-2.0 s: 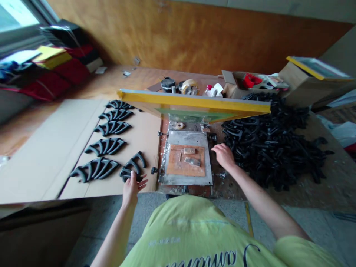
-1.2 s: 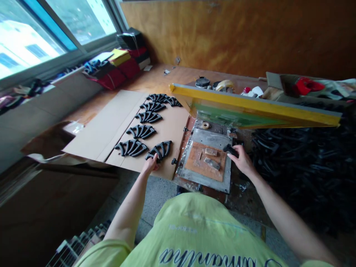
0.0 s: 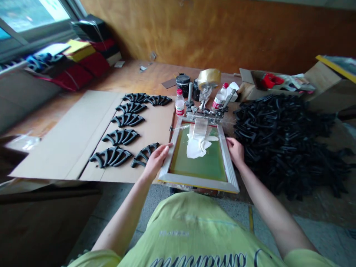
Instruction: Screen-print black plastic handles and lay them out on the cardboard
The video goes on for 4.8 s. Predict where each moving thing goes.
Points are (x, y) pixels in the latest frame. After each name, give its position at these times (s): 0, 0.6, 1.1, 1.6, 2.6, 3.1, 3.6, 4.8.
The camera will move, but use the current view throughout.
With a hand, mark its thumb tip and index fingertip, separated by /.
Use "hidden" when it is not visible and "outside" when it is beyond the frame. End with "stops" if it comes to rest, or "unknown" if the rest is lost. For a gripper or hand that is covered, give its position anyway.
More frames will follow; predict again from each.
screen-printing frame with green mesh: (199, 154) (195, 153) (196, 153) (209, 132) (224, 109) stops
ink-covered wooden squeegee: (200, 129) (199, 156) (200, 150) (205, 109) stops
bunch of black plastic handles: (150, 151) (150, 151) (150, 151) (150, 151) (150, 151) (150, 151) (151, 151) (157, 107)
black plastic handle: (139, 160) (139, 160) (139, 160) (139, 160) (139, 160) (139, 160) (141, 159) (145, 106)
black plastic handle: hidden hidden hidden (200, 154) (138, 171) (137, 165) (135, 165) (144, 112)
left hand: (169, 147)/(172, 145) (174, 158)/(173, 153) (174, 157)/(173, 154) (160, 111)/(171, 113) (142, 168)/(146, 172) (146, 165)/(142, 167) (157, 153)/(150, 155) (161, 114)/(158, 112)
right hand: (224, 141)/(222, 140) (203, 158)/(198, 159) (199, 155)/(194, 152) (217, 139)/(219, 141) (240, 169)/(239, 164) (246, 169)/(239, 165) (250, 166)/(245, 164) (239, 162)/(241, 156)

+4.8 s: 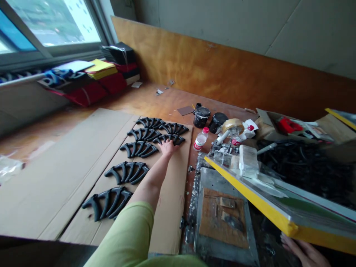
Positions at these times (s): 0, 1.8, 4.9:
screen-printing frame with green mesh: (284, 194) hidden (239, 222)
ink-covered wooden squeegee: (249, 162) (229, 194) (230, 181)
bunch of black plastic handles: (175, 139) (193, 159) (193, 159)
black plastic handle: (164, 139) (178, 154) (178, 154)
black plastic handle: (159, 140) (174, 156) (174, 156)
right hand: (286, 239)/(281, 223) (231, 203)/(229, 201) (265, 200)/(257, 190)

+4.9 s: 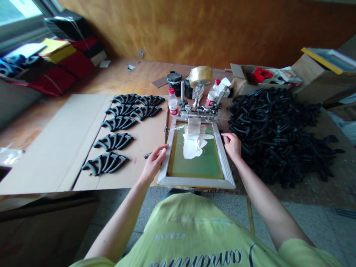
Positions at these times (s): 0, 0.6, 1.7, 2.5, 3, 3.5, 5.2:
screen-printing frame with green mesh: (196, 151) (193, 151) (209, 104) (205, 105) (205, 105) (196, 151) (201, 130)
ink-covered wooden squeegee: (194, 128) (199, 155) hidden hidden hidden (194, 126) (194, 126)
black plastic handle: hidden hidden (196, 152) (170, 156) (144, 160) stops
black plastic handle: hidden hidden hidden (239, 147) (202, 152) hidden (194, 153)
left hand: (166, 149)/(168, 146) (172, 157)/(170, 153) (153, 108)/(166, 109) unknown
right hand: (220, 135)/(216, 130) (201, 158)/(197, 160) (201, 151)/(205, 151) (239, 155)/(236, 154) (206, 151)/(202, 147) unknown

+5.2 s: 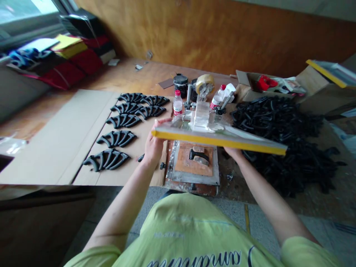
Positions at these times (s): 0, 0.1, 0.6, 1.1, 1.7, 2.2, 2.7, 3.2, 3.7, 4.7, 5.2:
screen-printing frame with green mesh: (209, 133) (220, 106) (216, 108) (216, 108) (221, 107) (196, 154) (194, 152) (196, 153) (211, 133) (223, 107) (223, 107)
ink-covered wooden squeegee: (201, 114) (201, 114) (201, 114) (201, 114) (201, 114) (201, 114) (198, 159) (199, 150) (202, 112) stops
black plastic handle: (199, 155) (198, 154) (175, 159) (139, 162) stops
black plastic handle: hidden hidden hidden (237, 149) (196, 154) hidden hidden hidden (199, 156) hidden (135, 172)
black plastic handle: hidden hidden hidden hidden hidden hidden hidden hidden hidden (230, 152) (195, 154)
left hand: (156, 121)/(170, 123) (158, 107)/(171, 108) (176, 159)/(178, 166) (145, 163)/(144, 172) (159, 104)/(169, 106) unknown

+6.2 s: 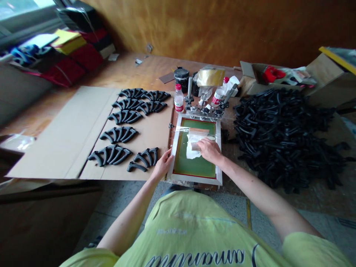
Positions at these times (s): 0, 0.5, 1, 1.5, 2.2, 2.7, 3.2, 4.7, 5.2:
screen-printing frame with green mesh: (196, 148) (196, 149) (203, 145) (223, 101) stops
ink-covered wooden squeegee: (197, 145) (199, 155) (201, 120) stops
black plastic handle: (155, 154) (155, 154) (155, 154) (155, 154) (155, 154) (155, 154) (155, 154) (161, 120) (161, 121)
black plastic handle: (150, 156) (150, 156) (150, 156) (150, 156) (150, 156) (150, 156) (149, 155) (155, 119) (155, 119)
black plastic handle: (144, 159) (144, 159) (144, 159) (144, 159) (144, 159) (144, 159) (141, 159) (149, 118) (150, 119)
black plastic handle: (137, 166) (137, 166) (137, 166) (137, 166) (137, 166) (137, 166) (134, 165) (144, 119) (145, 120)
black plastic handle: hidden hidden hidden (198, 150) (137, 177) (134, 170) (131, 168) (140, 122) (141, 122)
black plastic handle: hidden hidden hidden hidden (235, 140) (231, 141) (244, 133) (198, 147) (197, 150)
left hand: (174, 157)/(172, 151) (174, 156)/(173, 152) (167, 136)/(172, 137) (180, 131)/(184, 132) (140, 173)/(146, 174) (140, 167)/(145, 175) (157, 163)/(148, 159) (164, 127)/(161, 124) (163, 97)/(170, 107)
right hand: (201, 148)/(198, 149) (203, 157)/(196, 156) (224, 117)/(225, 112) (202, 150)/(204, 151) (239, 142)/(237, 139) (234, 143)/(234, 141) (240, 135)/(243, 136) (201, 149)/(194, 146) (196, 154)/(192, 148)

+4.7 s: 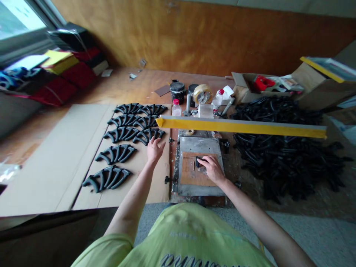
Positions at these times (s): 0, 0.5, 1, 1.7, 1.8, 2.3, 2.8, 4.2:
screen-printing frame with green mesh: (228, 125) (219, 120) (206, 165) (200, 163) (200, 164) (200, 161) (199, 162) (197, 114)
ink-covered wooden squeegee: (206, 111) (206, 111) (206, 111) (207, 154) (205, 155) (204, 171) (203, 167) hidden
left hand: (164, 142)/(160, 139) (166, 122)/(172, 129) (172, 160)/(176, 158) (178, 170)/(176, 163) stops

